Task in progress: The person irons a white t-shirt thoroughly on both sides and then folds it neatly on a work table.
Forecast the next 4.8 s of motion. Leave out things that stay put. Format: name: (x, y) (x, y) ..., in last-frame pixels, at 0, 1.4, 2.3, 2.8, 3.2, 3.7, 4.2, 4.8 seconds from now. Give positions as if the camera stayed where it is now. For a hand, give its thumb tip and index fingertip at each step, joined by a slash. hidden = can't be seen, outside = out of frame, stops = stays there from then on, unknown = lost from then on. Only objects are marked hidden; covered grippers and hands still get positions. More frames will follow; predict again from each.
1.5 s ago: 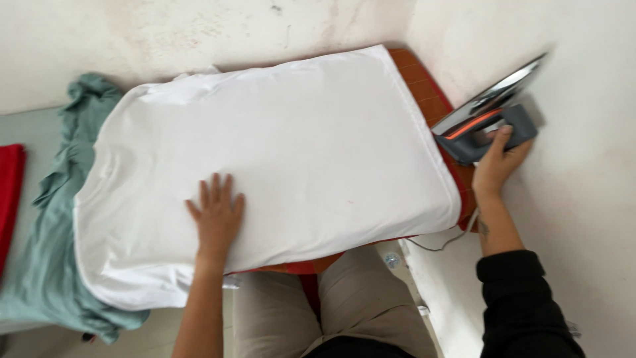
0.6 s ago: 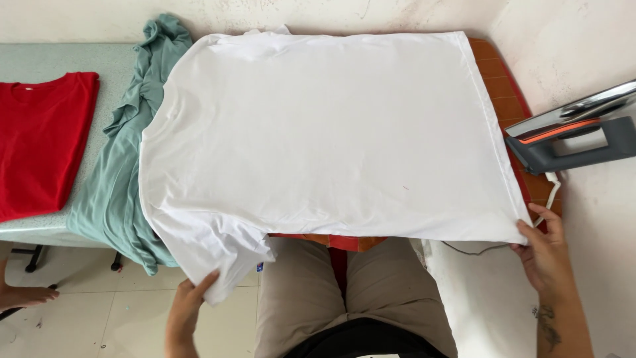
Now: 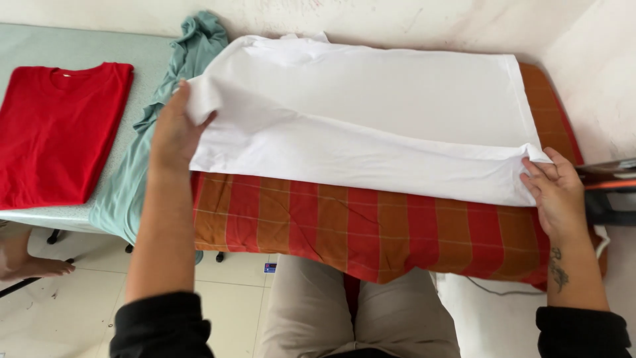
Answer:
white t-shirt: (363, 119) (346, 117) (345, 121) (348, 122) (356, 118) stops
left hand: (182, 86)/(185, 84) (180, 153)/(169, 155) (176, 154)/(169, 154) (177, 155)/(172, 158) (161, 146)/(166, 152) (176, 158)/(161, 154) (179, 160)/(145, 127) (173, 156)/(155, 133)
right hand: (529, 178)/(544, 152) (530, 149)/(537, 142) (540, 193)/(555, 191) (537, 187)/(537, 191) (553, 185)/(546, 196) (551, 192)/(551, 196) (537, 187)/(554, 188) (544, 188)/(557, 193)

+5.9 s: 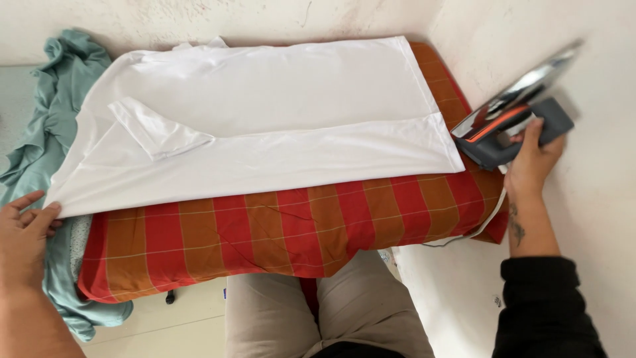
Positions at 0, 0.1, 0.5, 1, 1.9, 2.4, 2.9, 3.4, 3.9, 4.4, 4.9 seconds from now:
gray and orange clothes iron: (512, 117) (499, 107) (406, 164) (402, 164) (265, 175) (162, 198) (199, 193) (386, 171) (392, 159) (312, 169) (187, 194)
right hand: (538, 119)/(539, 119) (519, 104)/(524, 103) (389, 160)/(417, 148) (383, 160)/(414, 151) (232, 185)/(257, 161) (116, 202)/(147, 179) (157, 196)/(193, 176) (358, 167)/(390, 163) (368, 153)/(404, 151) (285, 169)/(315, 155) (150, 202)/(178, 175)

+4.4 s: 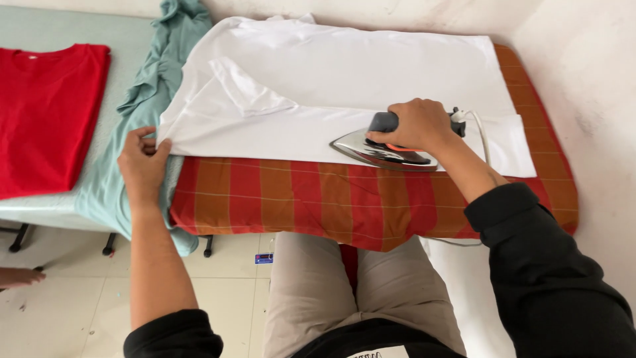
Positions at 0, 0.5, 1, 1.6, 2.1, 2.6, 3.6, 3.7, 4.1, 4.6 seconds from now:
white t-shirt: (343, 95) (347, 95) (351, 94) (329, 97) (324, 98) (327, 97) (330, 97) (348, 94) (349, 97) (361, 107)
gray and orange clothes iron: (390, 145) (275, 147) (241, 147) (393, 158) (525, 172) (525, 170) (591, 133) stops
left hand: (166, 143)/(154, 131) (164, 143)/(154, 132) (166, 144)/(156, 129) (165, 144)/(156, 133) (164, 145)/(152, 132) (162, 144)/(151, 133) (163, 145)/(154, 132) (164, 143)/(155, 132) (170, 142)/(153, 129) (133, 137)/(124, 120)
right hand: (370, 139)/(398, 132) (252, 146)/(273, 128) (211, 145)/(235, 126) (366, 149)/(396, 147) (515, 132)/(542, 158) (515, 134)/(540, 156) (553, 161)/(579, 160) (524, 161)/(545, 158) (518, 153)/(519, 163) (572, 151)/(571, 153)

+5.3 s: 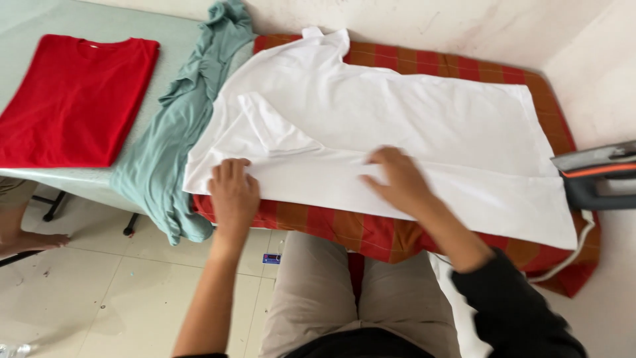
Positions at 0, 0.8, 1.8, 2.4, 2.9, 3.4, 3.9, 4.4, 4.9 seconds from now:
white t-shirt: (373, 144) (372, 133) (380, 136) (400, 143) (378, 152) (361, 160) (374, 158) (371, 161) (369, 153)
left hand: (245, 180)/(244, 165) (221, 192)/(218, 185) (207, 183)/(204, 176) (227, 170)/(229, 160) (273, 99)/(273, 85) (265, 53)/(260, 50) (262, 48)/(250, 53) (272, 51)/(263, 48) (270, 29)/(267, 32)
right hand: (368, 177)/(372, 160) (281, 97)/(290, 81) (337, 183)/(334, 183) (376, 171)/(373, 163) (500, 101)/(516, 98) (532, 84)/(535, 88) (534, 90)/(550, 85) (527, 97)/(521, 84) (540, 93)/(524, 99)

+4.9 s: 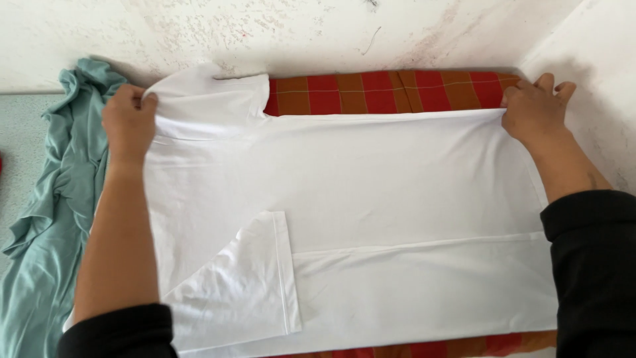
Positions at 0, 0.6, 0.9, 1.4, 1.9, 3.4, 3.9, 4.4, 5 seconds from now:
white t-shirt: (328, 227) (339, 252) (339, 252) (356, 251) (330, 269) (352, 260) (331, 260) (339, 254) (322, 241)
gray and orange clothes iron: (634, 234) (634, 234) (634, 234) (634, 234) (634, 234) (634, 234) (634, 234) (634, 234) outside
left hand: (150, 97)/(148, 100) (134, 254)/(134, 252) (161, 256)/(143, 251) (150, 262)/(150, 250) (129, 268)/(142, 263) (162, 221)/(140, 195) (205, 234)/(205, 202) (171, 216)/(154, 191) (120, 197)/(98, 188)
right hand: (524, 111)/(504, 115) (553, 203)/(539, 206) (359, 194)/(347, 176) (183, 215)/(176, 189) (208, 298)/(184, 286) outside/(207, 357) (418, 249)/(405, 239) (525, 224)/(512, 217) outside

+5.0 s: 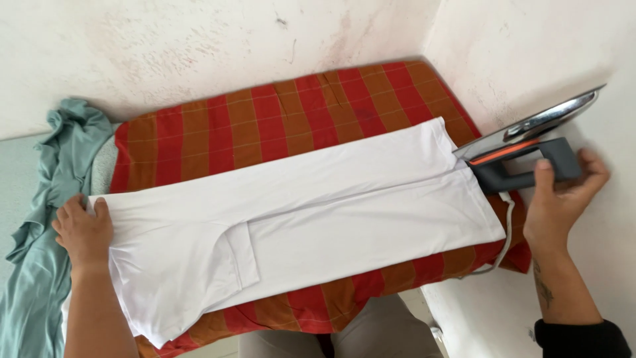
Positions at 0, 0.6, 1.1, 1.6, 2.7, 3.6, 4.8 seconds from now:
gray and orange clothes iron: (525, 147) (409, 122) (388, 149) (384, 153) (194, 182) (293, 174) (299, 167)
left hand: (98, 202)/(79, 198) (103, 202)/(91, 210) (92, 207)/(88, 215) (92, 205)/(89, 214) (93, 201)/(92, 208) (96, 208)/(81, 206) (95, 208)/(77, 206)
right hand: (542, 162)/(576, 152) (394, 127)/(417, 118) (361, 142)/(384, 141) (356, 148)/(376, 146) (143, 186)/(167, 172) (249, 170)/(278, 163) (264, 165)/(291, 159)

